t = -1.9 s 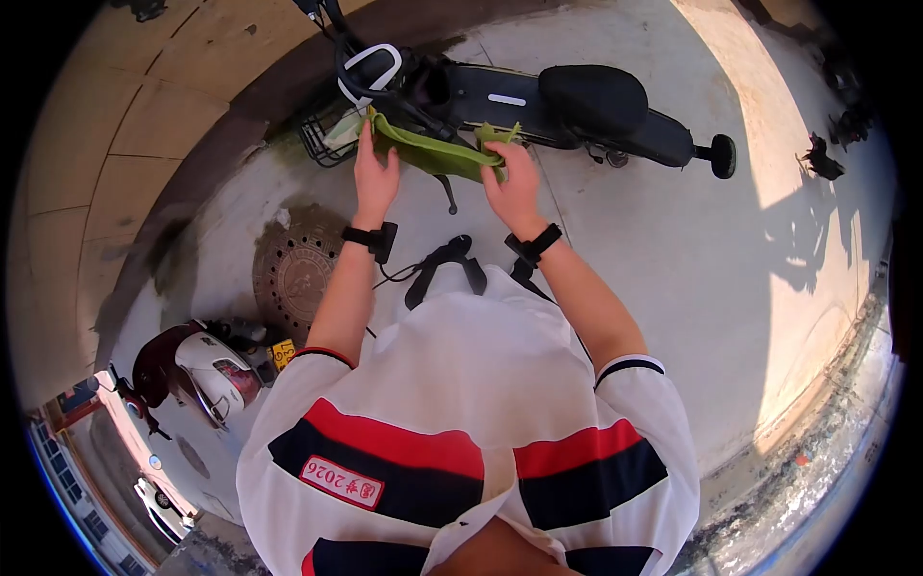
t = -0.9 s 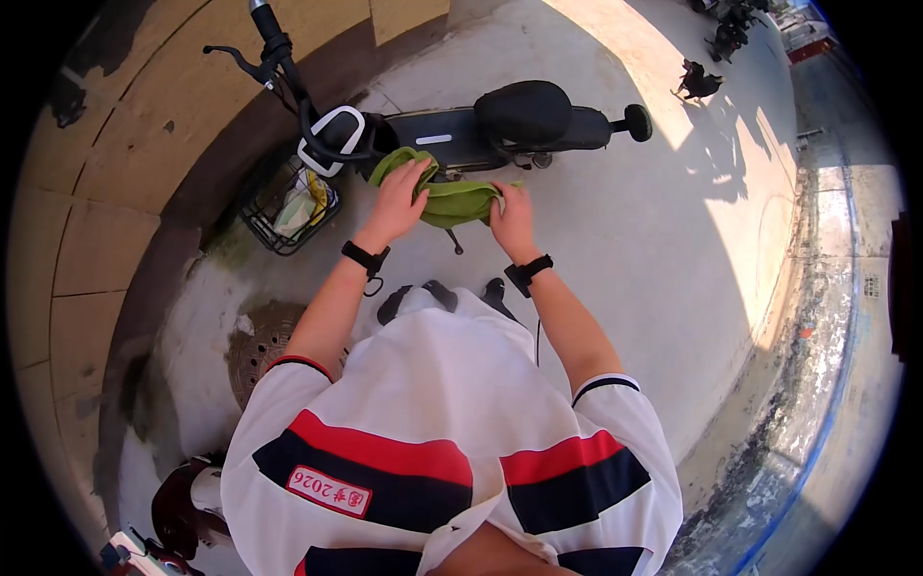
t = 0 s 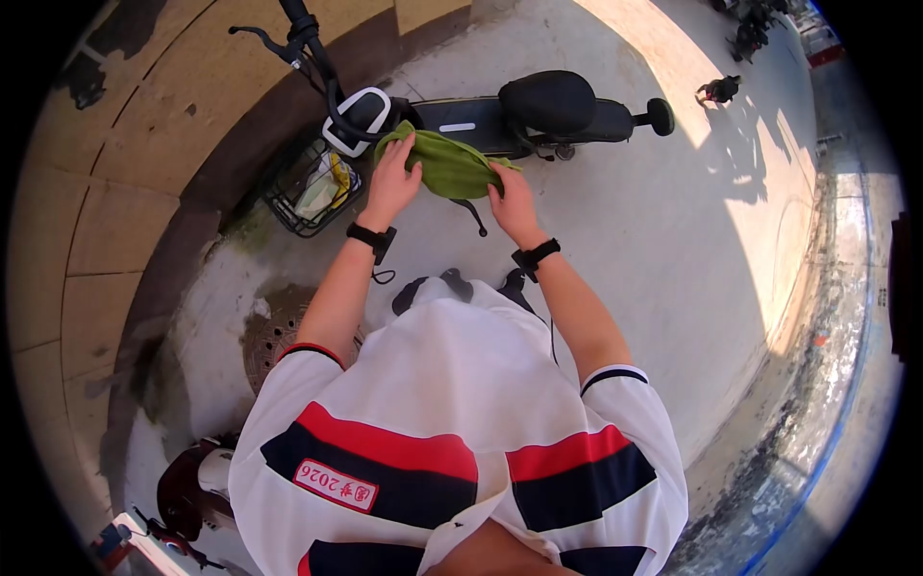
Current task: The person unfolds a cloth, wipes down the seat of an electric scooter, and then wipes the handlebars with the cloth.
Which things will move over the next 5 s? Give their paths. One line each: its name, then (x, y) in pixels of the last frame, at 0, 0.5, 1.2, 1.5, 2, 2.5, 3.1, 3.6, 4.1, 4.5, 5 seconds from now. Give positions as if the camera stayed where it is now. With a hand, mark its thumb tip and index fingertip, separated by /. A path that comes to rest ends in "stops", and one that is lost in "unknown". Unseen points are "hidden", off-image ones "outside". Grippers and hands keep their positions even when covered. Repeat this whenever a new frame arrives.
green cloth: (448, 164) (465, 171) (464, 167) (468, 170) (543, 178) (644, 205) (691, 168) (662, 120) (655, 118) (613, 114) (567, 99)
left hand: (418, 164)/(411, 133) (433, 165)/(428, 132) (447, 164)/(446, 132) (451, 164)/(453, 137) (519, 174)/(523, 145) (618, 193)/(621, 167) (669, 124)/(668, 121) (635, 86)/(631, 84) (620, 94)/(615, 93) (563, 99)/(558, 100) (518, 85)/(512, 84)
right hand: (492, 186)/(493, 164) (505, 198)/(512, 176) (487, 189)/(498, 163) (496, 192)/(503, 172) (569, 199)/(572, 187) (657, 238)/(665, 227) (703, 206)/(710, 200) (683, 152)/(690, 146) (682, 135)/(683, 133) (651, 120)/(651, 119) (612, 99)/(609, 92)

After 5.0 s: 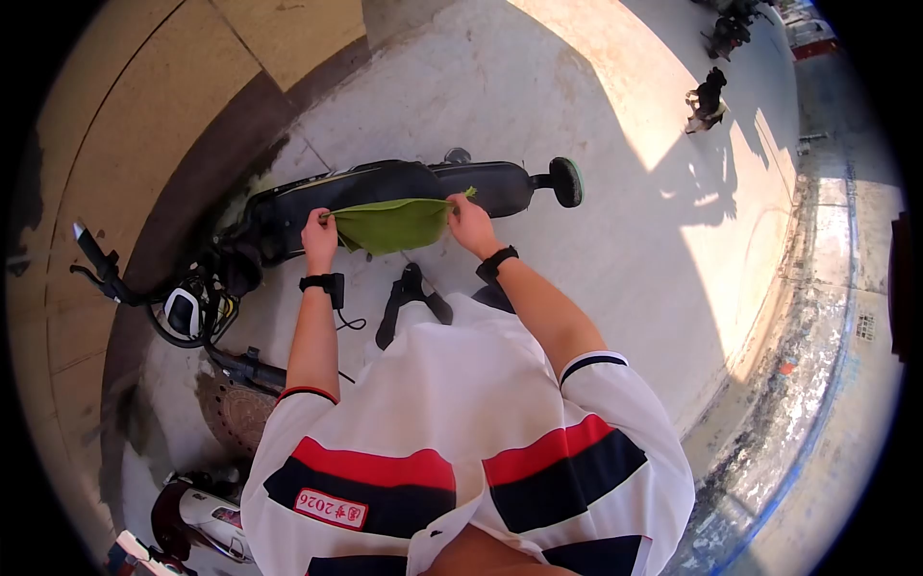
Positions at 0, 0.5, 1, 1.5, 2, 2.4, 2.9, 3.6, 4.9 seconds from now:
green cloth: (388, 225) (383, 227) (400, 217) (404, 220) (345, 231) (347, 234) (371, 258) (286, 405) (235, 381)
left hand: (330, 215)/(326, 214) (311, 229)/(309, 230) (360, 210)/(345, 190) (353, 216)/(341, 196) (272, 233)/(271, 233) (274, 241)/(273, 245) (303, 295)/(300, 300) (261, 433)/(242, 435) (192, 399)/(177, 392)
right hand: (451, 212)/(450, 200) (434, 228)/(432, 198) (466, 228)/(466, 207) (461, 208)/(461, 196) (402, 225)/(395, 203) (402, 215)/(395, 189) (419, 213)/(412, 203) (301, 356)/(290, 350) (269, 362)/(250, 341)

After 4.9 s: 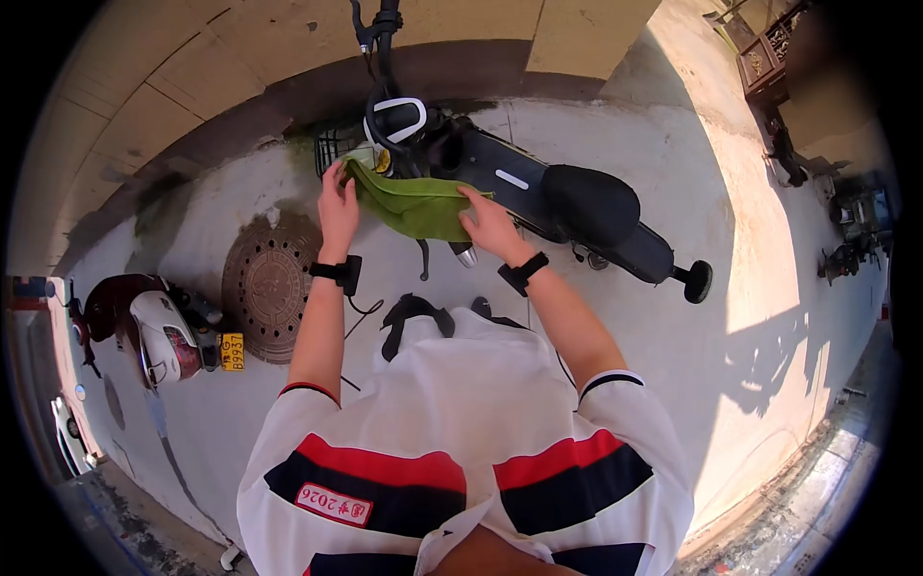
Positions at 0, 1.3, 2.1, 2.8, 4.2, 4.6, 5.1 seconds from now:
green cloth: (412, 203) (408, 172) (417, 150) (433, 172) (623, 353) (668, 331) (694, 298)
left hand: (349, 179)/(338, 161) (376, 147)/(371, 138) (394, 106)/(398, 92) (412, 142)/(425, 132) (617, 302)/(631, 295) (654, 268)/(659, 266) (675, 246)/(674, 243)
right hand: (463, 217)/(462, 188) (427, 212)/(448, 178) (430, 192)/(458, 161) (440, 206)/(471, 187) (648, 392)/(655, 387) (689, 383)/(693, 379) (711, 345)/(712, 342)

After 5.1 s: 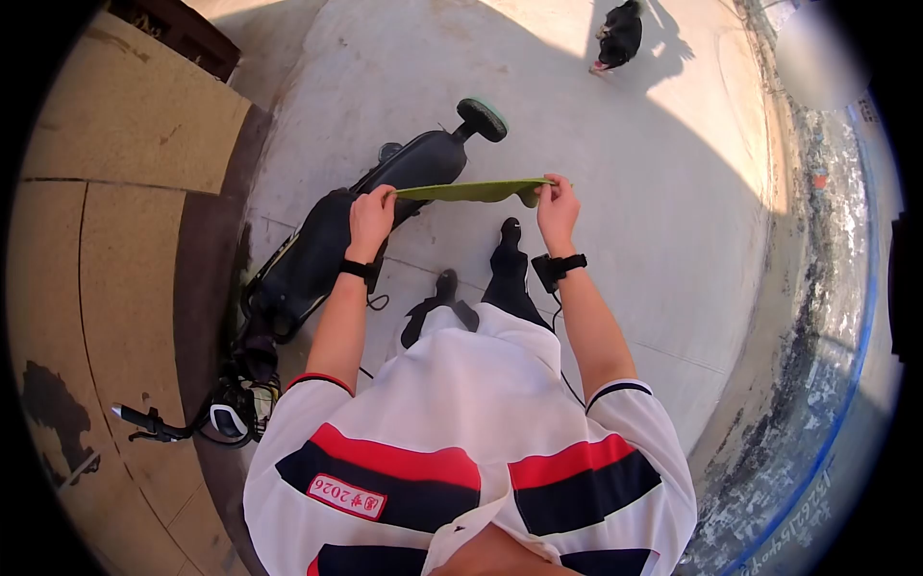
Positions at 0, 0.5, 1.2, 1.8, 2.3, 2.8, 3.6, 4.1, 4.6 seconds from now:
green cloth: (470, 190) (478, 137) (461, 129) (439, 145) (347, 236) (336, 253) (379, 221) (330, 250) (325, 330)
left hand: (394, 196)/(391, 193) (418, 156)/(416, 159) (435, 146)/(433, 147) (388, 165)/(390, 171) (301, 283)/(305, 288) (311, 291)/(290, 289) (349, 244)/(338, 232) (281, 298)/(278, 298) (303, 389)/(299, 387)
right hand: (547, 185)/(545, 178) (535, 123)/(535, 120) (473, 115)/(466, 92) (487, 120)/(483, 113) (378, 181)/(375, 176) (369, 219)/(357, 200) (415, 175)/(408, 167) (368, 188)/(365, 183) (343, 234)/(337, 232)

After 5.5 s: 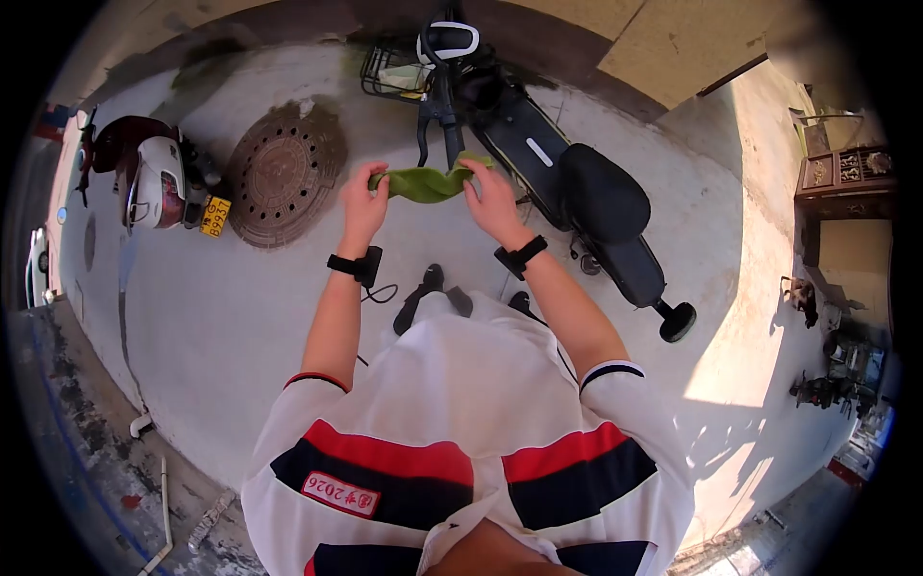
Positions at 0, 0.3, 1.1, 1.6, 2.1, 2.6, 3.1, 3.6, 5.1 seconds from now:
green cloth: (424, 183) (406, 168) (420, 139) (382, 156) (294, 138) (320, 57) (450, 126) (453, 139) (444, 114)
left hand: (384, 176)/(385, 167) (362, 153)/(365, 149) (330, 109)/(337, 97) (347, 68)/(387, 62) (459, 107)/(474, 111) (227, 10)/outside (439, 94)/(457, 78) (430, 129)/(443, 113) (461, 81)/(470, 72)
right hand: (468, 184)/(466, 161) (451, 177)/(448, 143) (499, 152)/(500, 144) (495, 135)/(495, 116) (431, 92)/(430, 74) (457, 117)/(460, 109) (495, 193)/(500, 189) (517, 172)/(521, 170) (446, 148)/(471, 133)

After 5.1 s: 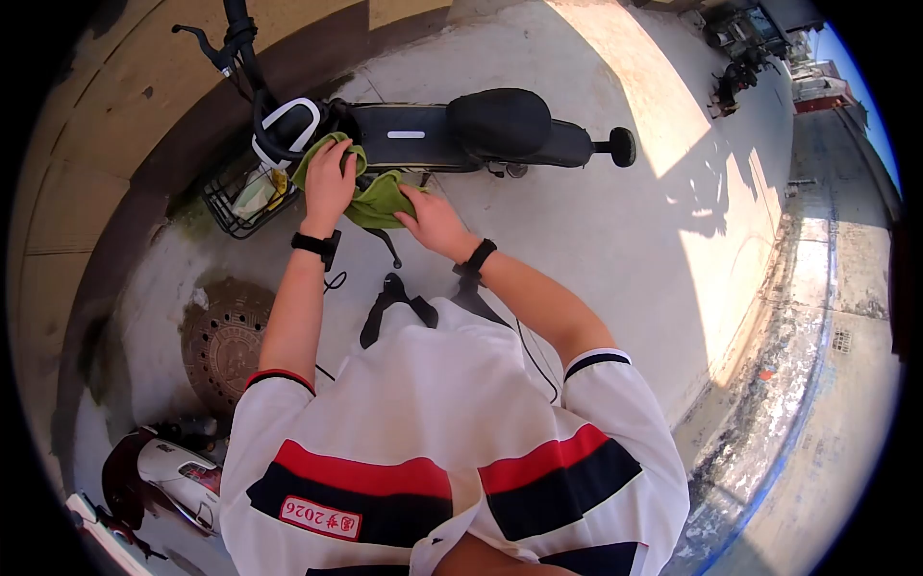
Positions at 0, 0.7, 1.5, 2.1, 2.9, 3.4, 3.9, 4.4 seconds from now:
green cloth: (366, 194) (375, 200) (376, 198) (345, 184) (350, 185) (396, 203) (358, 187) (357, 184)
left hand: (351, 155)/(347, 139) (358, 156)/(354, 158) (363, 172)/(362, 159) (299, 163)/(312, 148) (306, 153)/(310, 139) (386, 188)/(394, 176) (318, 157)/(322, 149) (312, 155)/(315, 137)
right hand: (398, 216)/(402, 186) (406, 221)/(411, 195) (406, 222)/(407, 188) (373, 209)/(392, 161) (390, 209)/(396, 177) (435, 224)/(436, 208) (388, 214)/(397, 177) (407, 209)/(410, 189)

